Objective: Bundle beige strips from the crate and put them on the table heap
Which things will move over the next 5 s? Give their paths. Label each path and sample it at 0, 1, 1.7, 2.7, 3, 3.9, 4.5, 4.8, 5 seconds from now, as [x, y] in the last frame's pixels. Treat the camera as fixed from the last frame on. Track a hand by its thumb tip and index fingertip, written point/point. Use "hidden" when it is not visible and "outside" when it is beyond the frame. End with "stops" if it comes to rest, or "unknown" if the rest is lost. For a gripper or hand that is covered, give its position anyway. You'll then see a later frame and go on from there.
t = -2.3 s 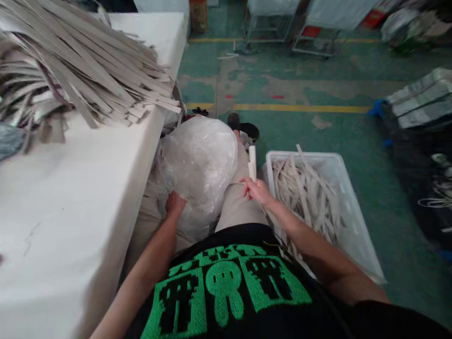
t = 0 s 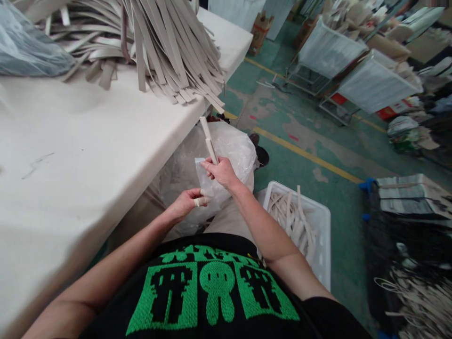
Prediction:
beige fabric strip: [207, 134] [221, 170] [206, 204] [209, 195] [204, 188] [217, 185] [215, 187] [211, 183] [219, 187]
beige fabric strip: [212, 151] [225, 185] [212, 215] [226, 203] [230, 206] [239, 200] [241, 203] [242, 202] [239, 195]
clear plastic sleeve: [202, 179] [197, 189] [190, 180] [192, 174] [182, 159] [214, 180] [206, 175] [206, 175] [216, 181]
left hand: [211, 201]/[210, 198] [203, 190]/[201, 194] [194, 177]/[194, 181] [209, 188]/[209, 190] [208, 183]/[209, 183] [227, 195]/[228, 205] [222, 187]/[223, 186] [223, 189]/[222, 188] [229, 195]/[229, 200]
right hand: [200, 163]/[203, 166] [211, 191]/[213, 203] [203, 224]/[206, 237] [218, 207]/[215, 216] [220, 207]/[215, 216] [229, 206]/[223, 217] [230, 204]/[224, 216] [229, 205]/[223, 215] [231, 201]/[223, 214]

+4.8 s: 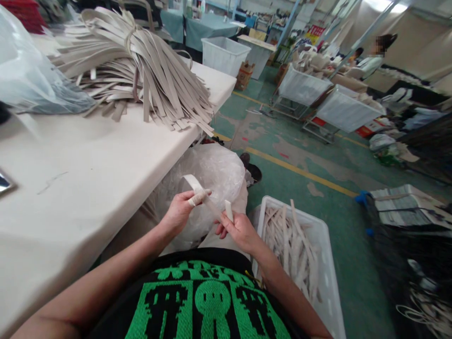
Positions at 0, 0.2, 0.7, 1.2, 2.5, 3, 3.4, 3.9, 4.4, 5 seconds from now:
beige fabric strip: [201, 193] [207, 196] [218, 233] [217, 232] [218, 209] [242, 227] [324, 249] hidden hidden hidden
beige fabric strip: [229, 210] [225, 203] [214, 196] [270, 232] [234, 196] [282, 223] [351, 251] [349, 269] [329, 253] [244, 204]
clear plastic sleeve: [196, 186] [204, 191] [217, 229] [210, 227] hidden hidden hidden hidden hidden hidden
left hand: [210, 197]/[211, 198] [215, 203]/[217, 208] [216, 212]/[219, 219] [182, 195]/[188, 192] [225, 220]/[223, 222] [219, 234]/[220, 230] [202, 220]/[202, 213] [199, 222]/[198, 213] [188, 213]/[187, 211] [186, 198]/[188, 200]
right hand: [216, 212]/[212, 224] [217, 207]/[212, 223] [211, 200]/[204, 199] [254, 235]/[248, 246] [221, 200]/[219, 201] [273, 216]/[266, 219] [340, 244]/[333, 242] [345, 271]/[344, 265] [331, 250]/[323, 251] [234, 204]/[226, 208]

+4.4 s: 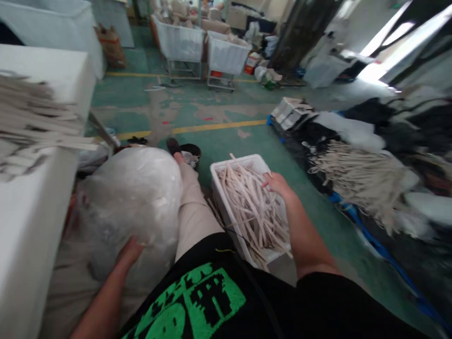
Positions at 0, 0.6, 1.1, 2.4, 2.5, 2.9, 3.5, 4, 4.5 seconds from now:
beige fabric strip: [268, 177] [189, 193] [155, 207] [154, 212] [150, 210] [137, 204] [128, 204] [155, 229] [151, 232]
clear plastic sleeve: hidden [134, 228] [131, 242] [143, 227] [142, 224] [148, 232] [135, 225] [124, 225] [128, 229]
left hand: [149, 239]/[147, 238] [127, 235]/[133, 233] [114, 251]/[126, 261] [119, 223]/[119, 235] [130, 228]/[135, 237] [153, 235]/[157, 233] [157, 233]/[160, 237] [131, 223]/[137, 226] [144, 228]/[147, 235]
right hand: [267, 175]/[265, 178] [178, 202]/[176, 209] [145, 230]/[139, 228] [148, 231]/[151, 238] [144, 227]/[152, 233] [135, 219]/[142, 224] [126, 214]/[131, 221] [146, 248]/[151, 261] [144, 247]/[148, 263]

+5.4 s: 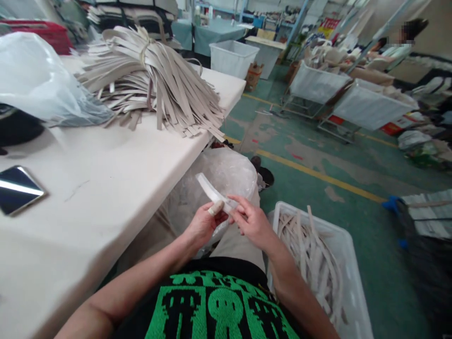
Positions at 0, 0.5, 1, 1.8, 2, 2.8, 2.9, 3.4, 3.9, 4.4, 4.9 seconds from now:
beige fabric strip: [220, 199] [229, 201] [235, 200] [270, 226] [268, 231] [256, 218] [272, 214] [263, 211] [237, 211] [245, 222] [227, 263]
clear plastic sleeve: [211, 190] [216, 194] [209, 188] [211, 192] [214, 195] [226, 207] [215, 202] [218, 200] [213, 202] [230, 211] [220, 242]
left hand: [221, 200]/[224, 204] [217, 191]/[219, 194] [213, 187]/[213, 190] [210, 188]/[209, 194] [212, 191]/[212, 196] [224, 204]/[224, 208] [224, 203]/[223, 209] [224, 204]/[225, 211] [228, 211]/[231, 213] [203, 187]/[211, 188] [223, 200]/[226, 201]
right hand: [235, 215]/[230, 199] [240, 209]/[236, 192] [243, 212]/[239, 192] [319, 261]/[303, 252] [323, 267]/[301, 257] [299, 233]/[286, 225] [315, 229]/[306, 225] [307, 237]/[296, 227] [254, 210]/[239, 215] [289, 222]/[278, 234] [261, 226]/[254, 222]

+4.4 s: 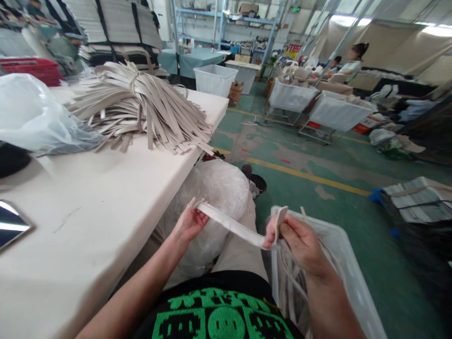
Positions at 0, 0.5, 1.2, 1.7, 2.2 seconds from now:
beige fabric strip: [240, 230] [227, 274] [244, 239] [242, 239] [232, 238]
clear plastic sleeve: [225, 220] [218, 254] [231, 260] [233, 263] hidden
left hand: [197, 200]/[205, 200] [217, 210]/[220, 212] [230, 219]/[231, 219] [234, 219]/[235, 220] [241, 223]/[239, 226]
right hand: [277, 223]/[270, 236] [255, 231]/[248, 228] [249, 194]/[239, 194] [241, 198]/[233, 196] [245, 200]/[233, 201]

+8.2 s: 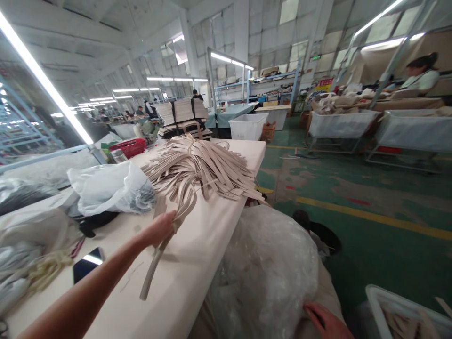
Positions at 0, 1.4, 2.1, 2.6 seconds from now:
bunch of beige strips: [172, 229] [210, 305] outside outside
left hand: [176, 228]/[176, 227] [163, 248]/[161, 250] outside [211, 325]/[218, 318]
right hand: [308, 310]/[302, 308] outside [215, 316]/[200, 317] [246, 234]/[245, 244]

